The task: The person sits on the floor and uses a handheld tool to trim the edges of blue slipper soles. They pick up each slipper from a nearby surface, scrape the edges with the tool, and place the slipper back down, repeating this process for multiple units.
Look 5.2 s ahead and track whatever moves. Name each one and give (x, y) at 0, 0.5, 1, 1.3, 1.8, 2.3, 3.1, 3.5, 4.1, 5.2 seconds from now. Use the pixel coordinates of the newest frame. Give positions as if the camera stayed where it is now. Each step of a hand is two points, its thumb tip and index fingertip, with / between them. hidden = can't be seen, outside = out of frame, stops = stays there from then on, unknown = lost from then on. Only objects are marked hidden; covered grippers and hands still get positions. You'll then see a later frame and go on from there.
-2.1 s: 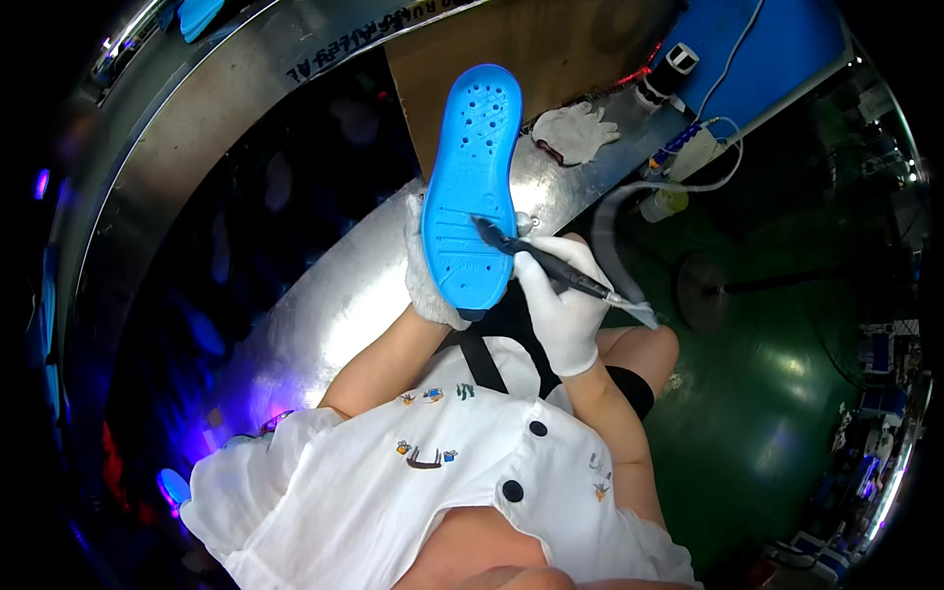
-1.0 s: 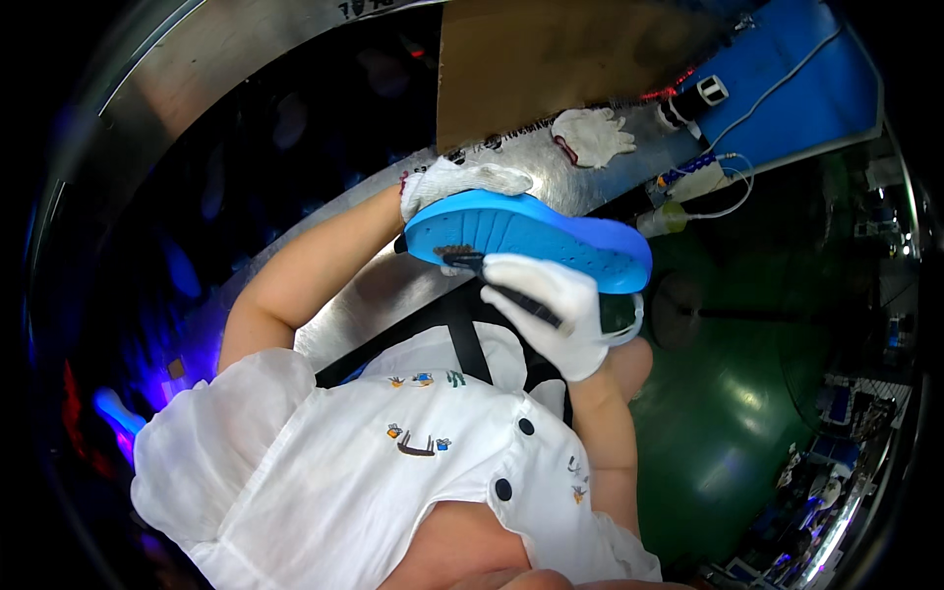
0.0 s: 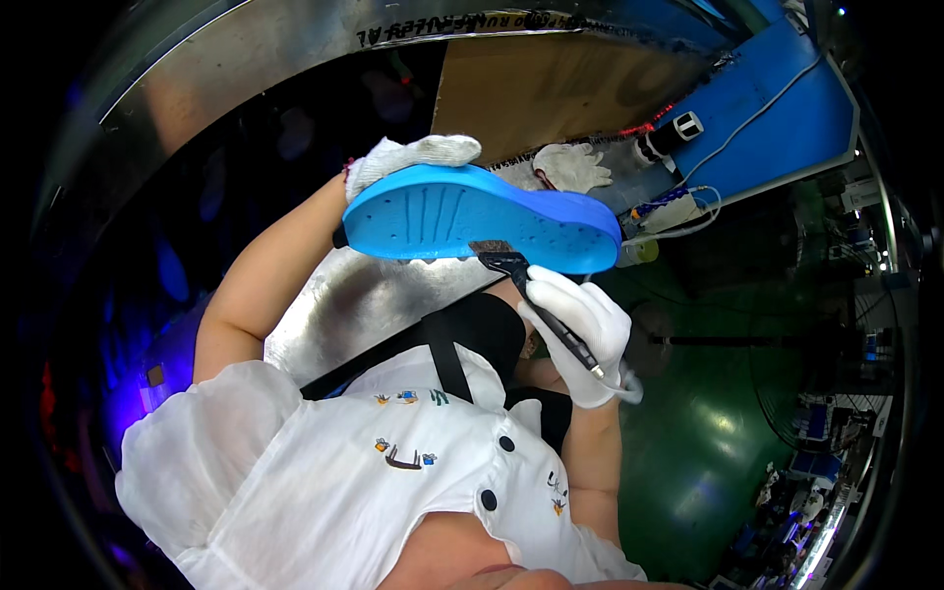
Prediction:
black brush tool with hose: (543, 307) (535, 315) (511, 298) (498, 303) (572, 291) (512, 217) (514, 271) (457, 324) (462, 336) (541, 308)
blue slipper sole: (481, 220) (339, 93) outside stops
blue slipper sole: hidden hidden hidden hidden (279, 148) (461, 229) (486, 224) (477, 202) (509, 241) (517, 237)
left hand: (457, 160)/(477, 171) (208, 41)/(376, 68) unknown
right hand: (528, 313)/(533, 288) (512, 328)/(524, 303) (491, 309)/(505, 284) (481, 312)/(491, 291) (563, 290)/(570, 280) (493, 210)/(503, 234) (503, 262)/(511, 250) (459, 305)/(463, 296) (460, 338)/(455, 321) (532, 313)/(535, 292)

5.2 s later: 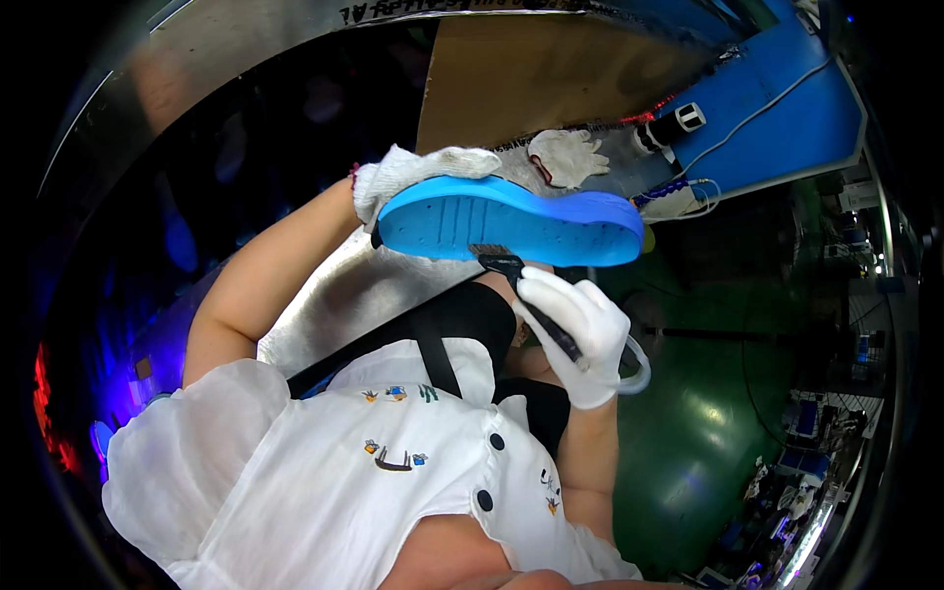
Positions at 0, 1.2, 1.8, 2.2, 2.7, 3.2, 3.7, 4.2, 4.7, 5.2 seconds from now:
black brush tool with hose: (534, 304) (506, 286) (506, 282) (580, 279) (495, 232) (468, 279) (470, 301) (499, 272) (504, 262) (483, 335)
blue slipper sole: (509, 223) outside stops
blue slipper sole: hidden hidden hidden (414, 188) (458, 229) (463, 221) (465, 198) (453, 173) (475, 180) (498, 247)
right hand: (524, 309)/(528, 287) (497, 300)/(511, 269) (493, 288)/(505, 261) (575, 278)/(578, 267) (476, 218)/(482, 216) (455, 276)/(465, 262) (461, 281)/(469, 271) (471, 277)/(484, 263) (483, 261)/(492, 247) (447, 329)/(447, 307)

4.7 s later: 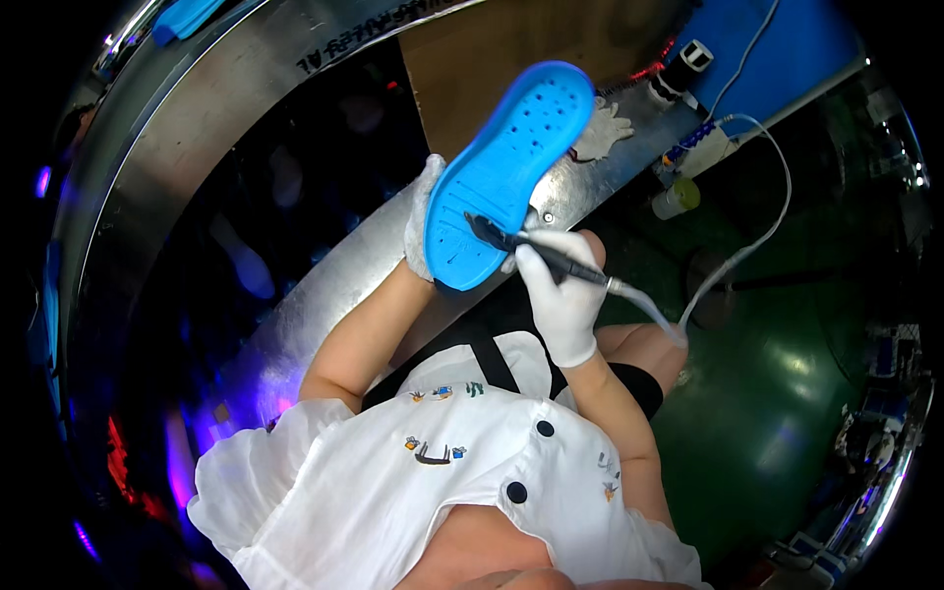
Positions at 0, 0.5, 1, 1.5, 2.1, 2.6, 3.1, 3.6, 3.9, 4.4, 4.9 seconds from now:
black brush tool with hose: (537, 252) (525, 332) (533, 319) (562, 276) (539, 300) (534, 301) (476, 308) (611, 245) (630, 234) (533, 230) (556, 263)
blue slipper sole: (187, 15) (187, 15) (187, 15) (187, 15) (187, 15) outside outside stops
blue slipper sole: (501, 174) (536, 236) (524, 220) (497, 179) (119, 104) stops
blue slipper sole: hidden hidden hidden hidden hidden hidden hidden (83, 185) (477, 186) (500, 208) (512, 197)
left hand: (427, 157)/(522, 173) (518, 187)/(527, 194) (508, 164)/(527, 166) (444, 140)/(462, 139) (86, 208)/(171, 114) outside unknown
right hand: (516, 256)/(521, 240) (490, 331)/(482, 310) (526, 315)/(511, 298) (549, 293)/(544, 272) (513, 309)/(523, 285) (515, 315)/(521, 290) (464, 320)/(464, 292) (597, 239)/(596, 229) (626, 232)/(631, 222) (507, 217)/(516, 216) (518, 259)/(521, 245)

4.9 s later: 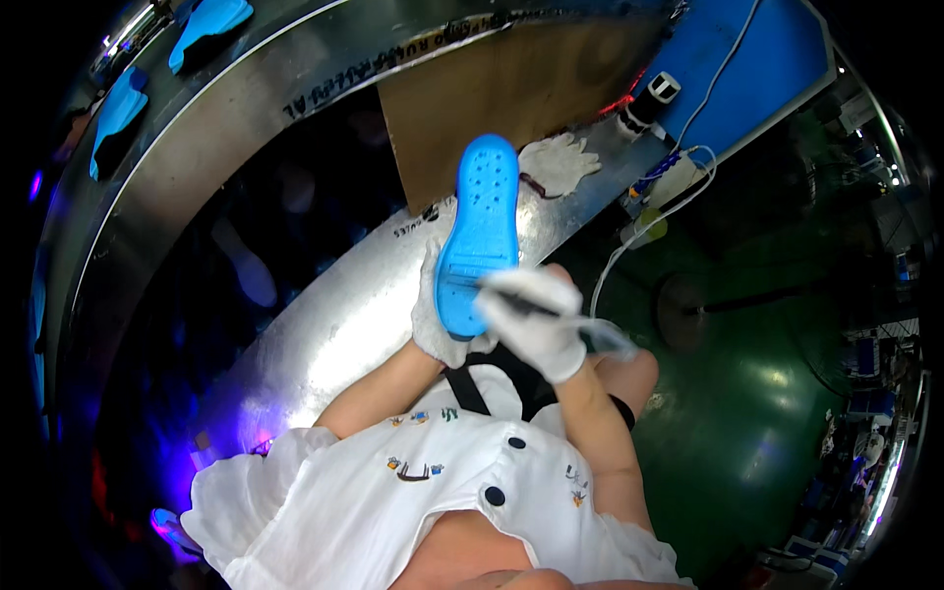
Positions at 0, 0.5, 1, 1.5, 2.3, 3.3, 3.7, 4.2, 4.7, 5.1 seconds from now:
black brush tool with hose: (519, 302) (455, 351) (490, 335) (498, 345) (528, 351) (526, 327) (503, 328) (504, 315) (601, 296) (504, 251)
blue slipper sole: (479, 236) (471, 215) (517, 256) (515, 270) (488, 239) (155, 69) stops
left hand: (427, 243)/(495, 250) (415, 225)/(497, 231) (435, 191)/(504, 217) (459, 203)/(493, 228) (433, 191)/(461, 202) unknown
right hand: (484, 300)/(486, 287) (452, 338)/(454, 326) (477, 347)/(474, 329) (495, 354)/(483, 334) (532, 353)/(510, 338) (505, 339)/(517, 311) (485, 340)/(491, 313) (492, 324)/(499, 303) (589, 286)/(588, 279) (483, 250)/(491, 248)

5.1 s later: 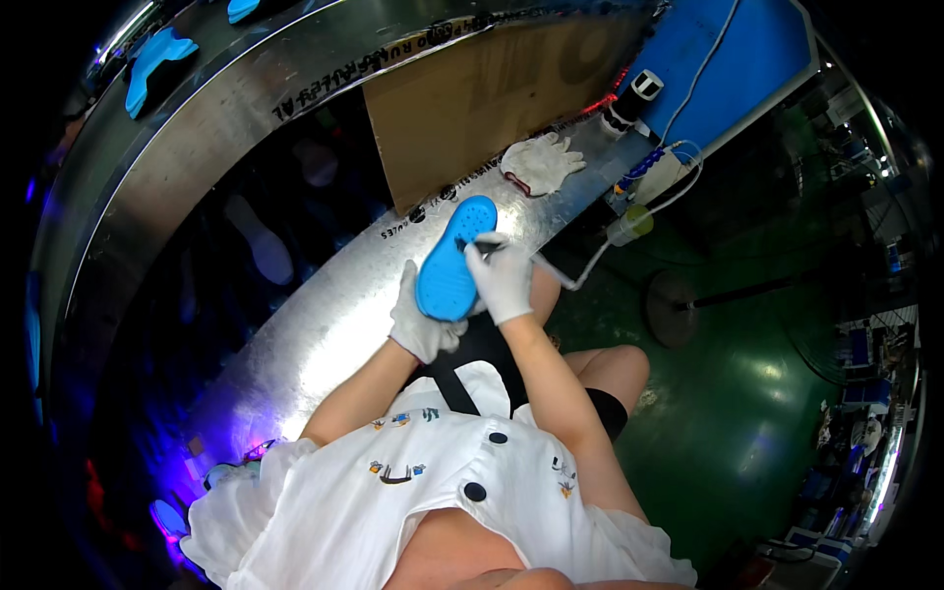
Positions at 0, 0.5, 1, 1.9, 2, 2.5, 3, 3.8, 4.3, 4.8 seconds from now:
black brush tool with hose: (491, 249) (459, 304) (475, 310) (467, 357) (470, 352) (502, 366) (526, 356) (536, 330) (484, 323) (499, 307)
blue slipper sole: (456, 260) (467, 250) (462, 237) (473, 235) (485, 250) (499, 265) (488, 260) (356, 186) (103, 136) (103, 136)
left hand: (416, 264)/(466, 283) (397, 263)/(468, 251) (392, 251)/(473, 242) (385, 210)/(470, 222) (400, 206)/(473, 226) (435, 232)/(446, 227) (453, 218)/(464, 227) (227, 217)/(284, 206) unknown
right hand: (470, 249)/(478, 247) (445, 309)/(451, 292) (454, 298)/(457, 294) (463, 351)/(452, 339) (457, 352)/(451, 335) (473, 361)/(463, 349) (496, 349)/(489, 331) (509, 349)/(516, 324) (468, 334)/(466, 313) (478, 314)/(485, 293)

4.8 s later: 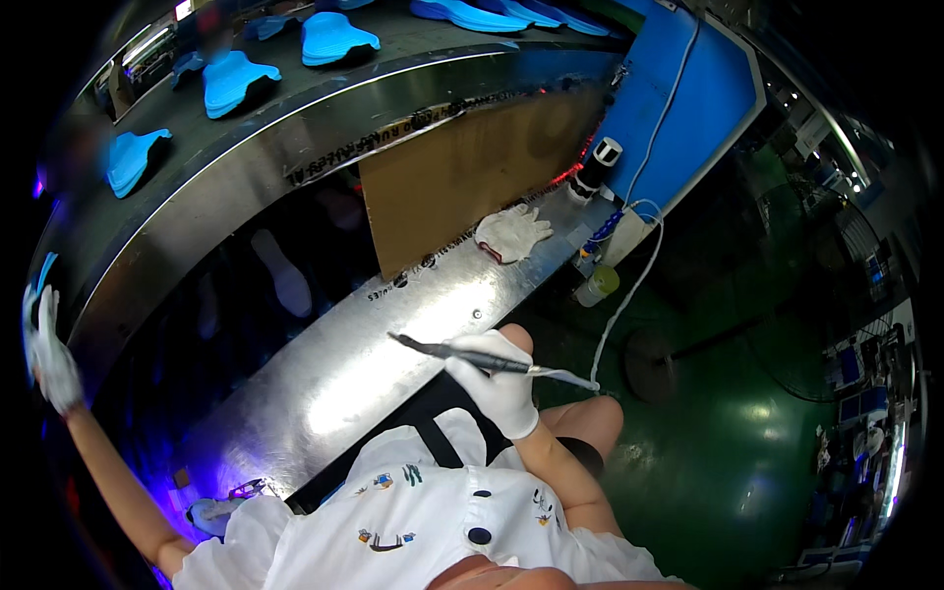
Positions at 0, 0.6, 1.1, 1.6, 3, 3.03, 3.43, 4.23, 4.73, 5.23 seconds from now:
black brush tool with hose: (465, 355) (506, 324) (482, 336) (398, 392) (473, 391) (468, 370) (457, 393) (514, 358) (466, 364) (486, 343)
blue slipper sole: hidden (432, 319) (440, 321) (436, 295) (465, 326) (463, 325) (450, 315) (341, 300) (143, 297) (45, 295)
right hand: (447, 362)/(453, 343) (496, 321)/(502, 314) (449, 344)/(454, 338) (409, 383)/(400, 364) (445, 391)/(438, 378) (450, 384)/(444, 367) (462, 389)/(450, 371) (487, 380)/(492, 353) (454, 379)/(454, 353) (476, 349)/(482, 333)

